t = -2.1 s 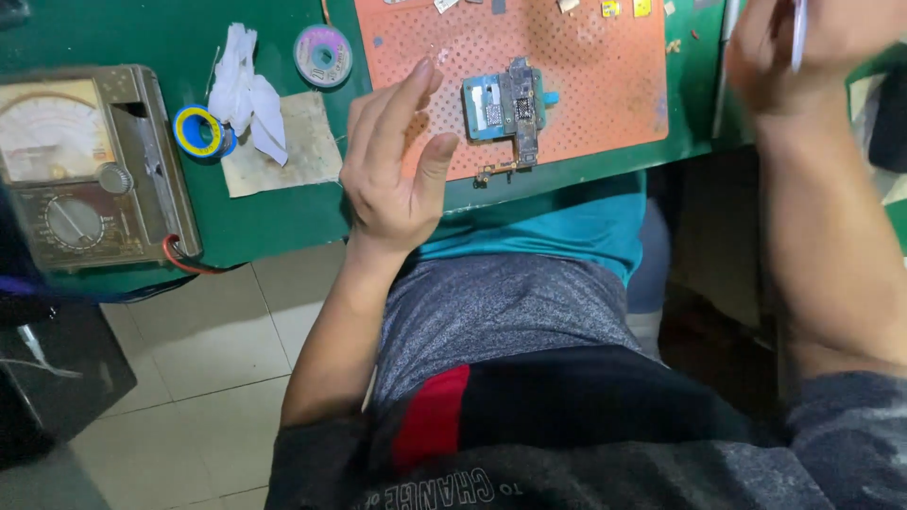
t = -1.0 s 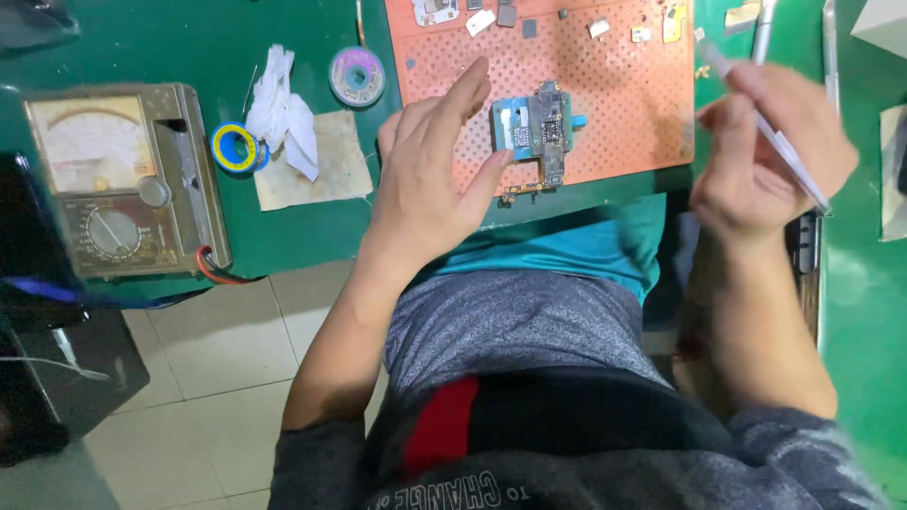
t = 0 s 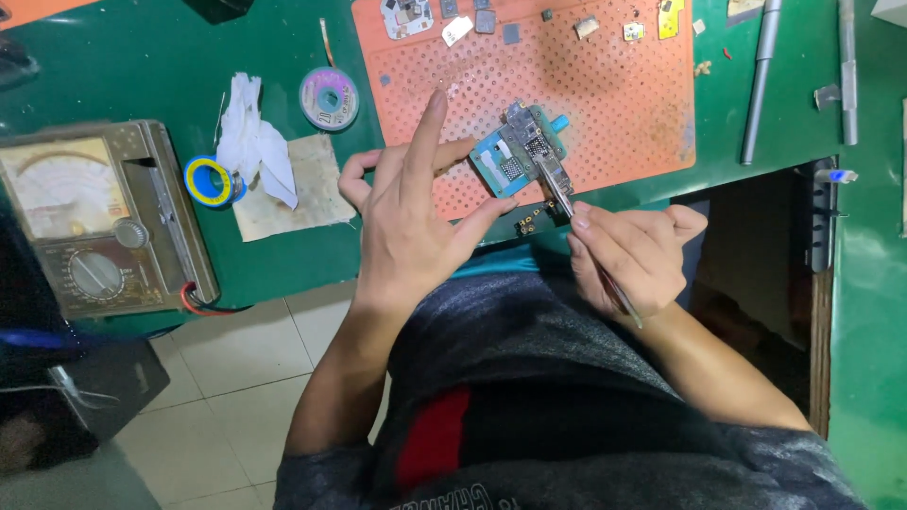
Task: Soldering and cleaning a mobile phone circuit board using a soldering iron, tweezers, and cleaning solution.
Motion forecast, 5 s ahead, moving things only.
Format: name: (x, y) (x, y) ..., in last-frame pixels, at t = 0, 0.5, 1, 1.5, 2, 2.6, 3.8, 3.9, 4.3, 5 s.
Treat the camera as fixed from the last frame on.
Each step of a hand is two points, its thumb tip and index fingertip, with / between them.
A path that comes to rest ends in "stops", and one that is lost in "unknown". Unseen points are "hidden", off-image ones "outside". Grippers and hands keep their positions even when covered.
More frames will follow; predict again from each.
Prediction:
metal tweezers: (587, 241) (590, 228) (585, 229) (587, 229) (593, 236) (630, 224) (595, 224) (589, 226) (614, 227) (605, 231)
left hand: (520, 208)/(438, 106) (522, 207)/(436, 107) (521, 206)/(436, 106) (539, 215)/(513, 134) (550, 218)/(537, 142) (546, 219)/(534, 154) (509, 197)/(473, 174) (509, 198)/(474, 174) (516, 196)/(481, 166) (534, 201)/(541, 149)
right hand: (577, 229)/(576, 220) (578, 227)/(577, 214) (573, 222)/(575, 213) (573, 224)/(575, 211) (594, 252)/(571, 213) (594, 207)/(599, 193) (577, 215)/(577, 202) (577, 214)/(576, 201) (591, 211)/(593, 199) (588, 222)/(590, 211)

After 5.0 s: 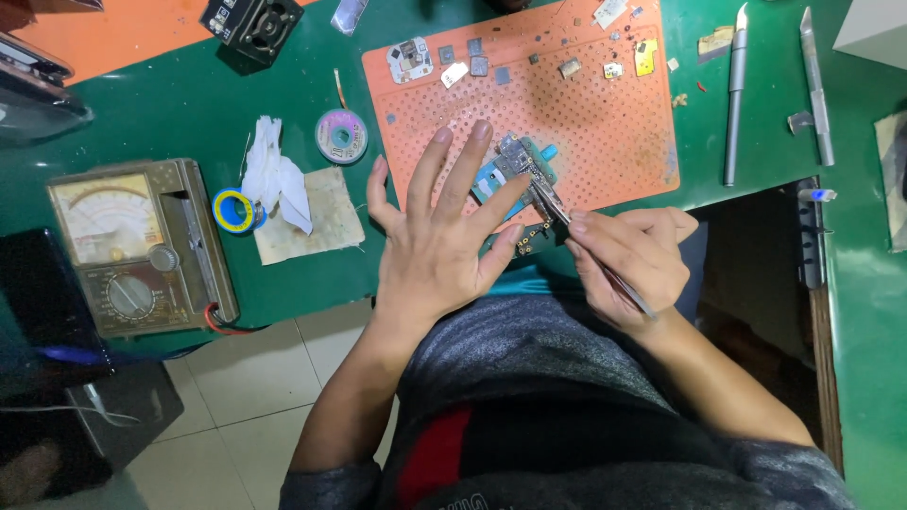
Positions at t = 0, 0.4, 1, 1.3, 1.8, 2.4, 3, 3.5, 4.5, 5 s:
metal tweezers: (592, 248) (617, 237) (596, 248) (585, 250) (585, 253) (588, 263) (591, 256) (586, 256) (598, 247) (598, 248)
left hand: (526, 222)/(530, 175) (522, 220)/(529, 176) (514, 221)/(506, 181) (503, 217)/(489, 180) (499, 216)/(477, 183) (515, 218)/(471, 195) (515, 218)/(471, 195) (529, 224)/(507, 179) (518, 222)/(521, 180) (494, 224)/(482, 197)
right hand: (577, 240)/(578, 230) (594, 224)/(596, 212) (573, 232)/(572, 221) (564, 235)/(564, 227) (562, 237)/(561, 226) (567, 247)/(568, 237) (570, 247)/(570, 238) (570, 249)/(564, 235) (574, 236)/(577, 223) (569, 238)/(573, 222)

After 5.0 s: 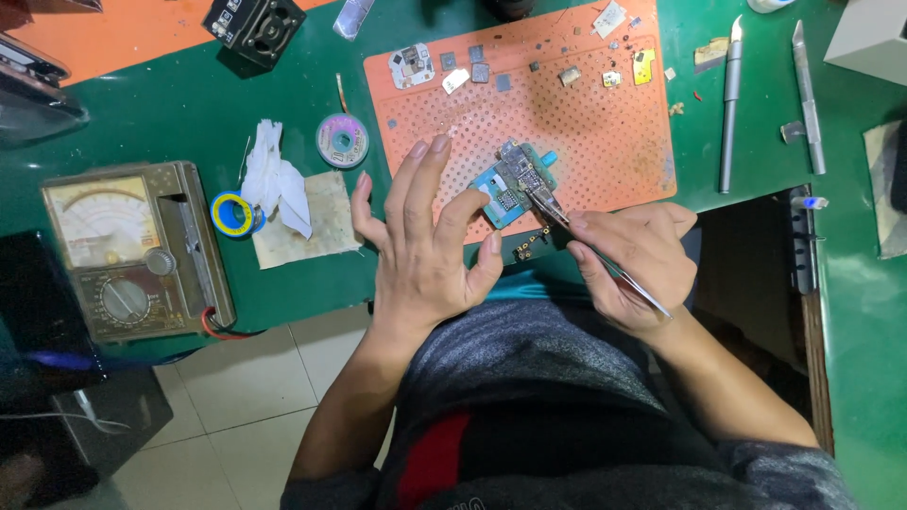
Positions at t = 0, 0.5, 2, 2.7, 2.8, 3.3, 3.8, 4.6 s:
left hand: (497, 229)/(485, 202) (521, 225)/(521, 185) (518, 225)/(484, 186) (509, 221)/(483, 185) stops

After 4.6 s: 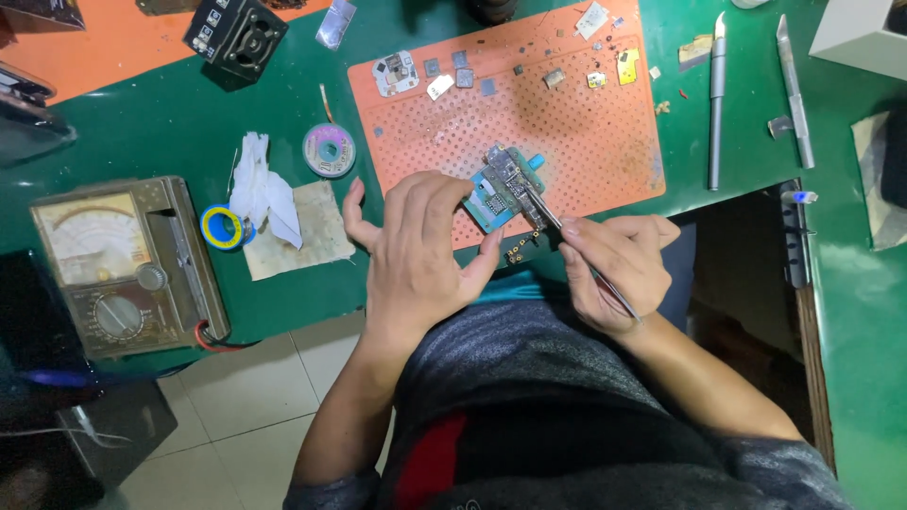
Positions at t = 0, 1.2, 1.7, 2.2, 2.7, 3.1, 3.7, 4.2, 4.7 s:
metal tweezers: (582, 255) (577, 261) (587, 258) (651, 260) (643, 216) (634, 214) (673, 229) (752, 200) (843, 182)
phone circuit board: (516, 187) (516, 187) (517, 187) (527, 199) stops
left hand: (499, 226)/(470, 191) (498, 227)/(470, 191) (502, 229)/(469, 191) (496, 225)/(475, 198) (490, 221)/(471, 191) (491, 221)/(477, 198) (500, 239)/(477, 195) (507, 245)/(478, 203) (495, 235)/(481, 230)
right hand: (565, 248)/(563, 234) (564, 249)/(561, 237) (577, 247)/(575, 234) (633, 252)/(630, 237) (614, 211)/(605, 204) (607, 209)/(598, 200) (651, 215)/(651, 206) (728, 185)/(738, 172) (829, 172)/(821, 156)

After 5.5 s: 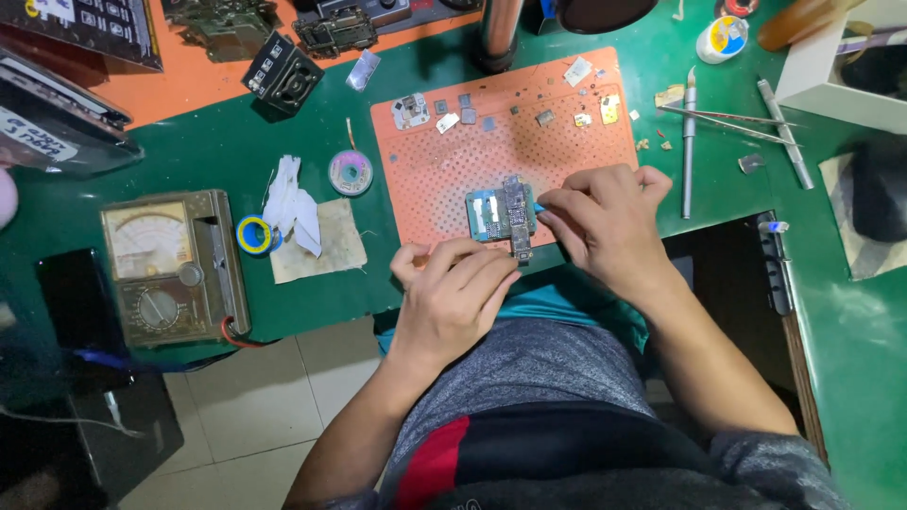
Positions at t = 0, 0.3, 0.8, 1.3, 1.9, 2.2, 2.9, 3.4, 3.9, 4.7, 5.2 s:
phone circuit board: (517, 218) (515, 220) (513, 219) (320, 237) (315, 229) stops
left hand: (515, 269)/(516, 265) (511, 269)/(512, 268) (502, 272)/(498, 282) (328, 287)/(322, 298) (488, 257)/(474, 231) (487, 247)/(471, 189) (498, 243)/(478, 209) (489, 229)/(476, 227) (496, 236)/(483, 222) (487, 227)/(486, 212) (481, 224)/(484, 211)
right hand: (544, 209)/(547, 196) (539, 209)/(544, 200) (539, 219)/(538, 200) (537, 217)/(538, 202) (534, 240)/(533, 192) (536, 217)/(539, 207) (546, 226)/(533, 203) (542, 218)/(549, 207) (535, 212)/(542, 204) stops

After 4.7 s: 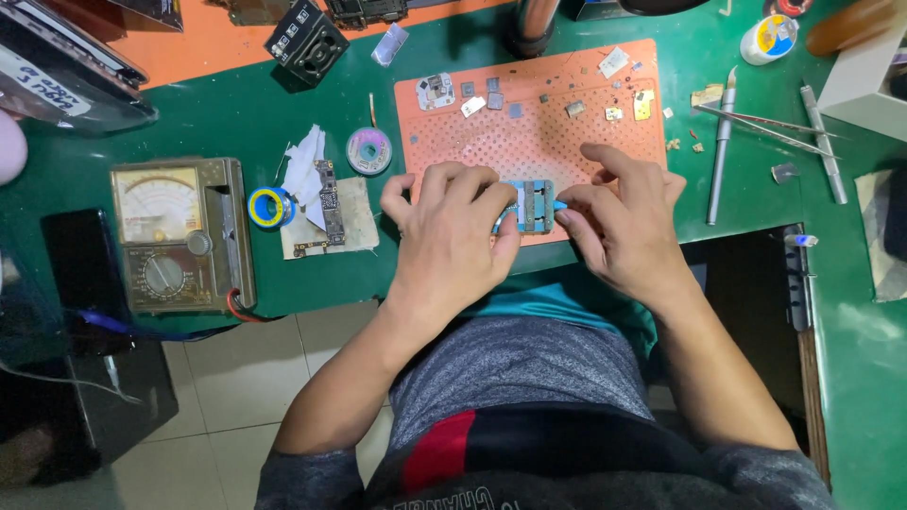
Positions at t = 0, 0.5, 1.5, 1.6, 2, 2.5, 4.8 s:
amber plastic bottle: (852, 27) (852, 27) (852, 27) (852, 27) (852, 27) (852, 27) (845, 197)
left hand: (508, 216)/(508, 200) (503, 213)/(507, 199) (499, 214)/(508, 186) (500, 215)/(509, 182) (502, 211)/(506, 166) (503, 209)/(499, 149) (504, 237)/(480, 173)
right hand: (558, 207)/(567, 190) (558, 208)/(567, 193) (558, 212)/(560, 192) (559, 210)/(559, 191) (559, 210)/(560, 190) (558, 206)/(564, 195) (897, 195)/(867, 168)

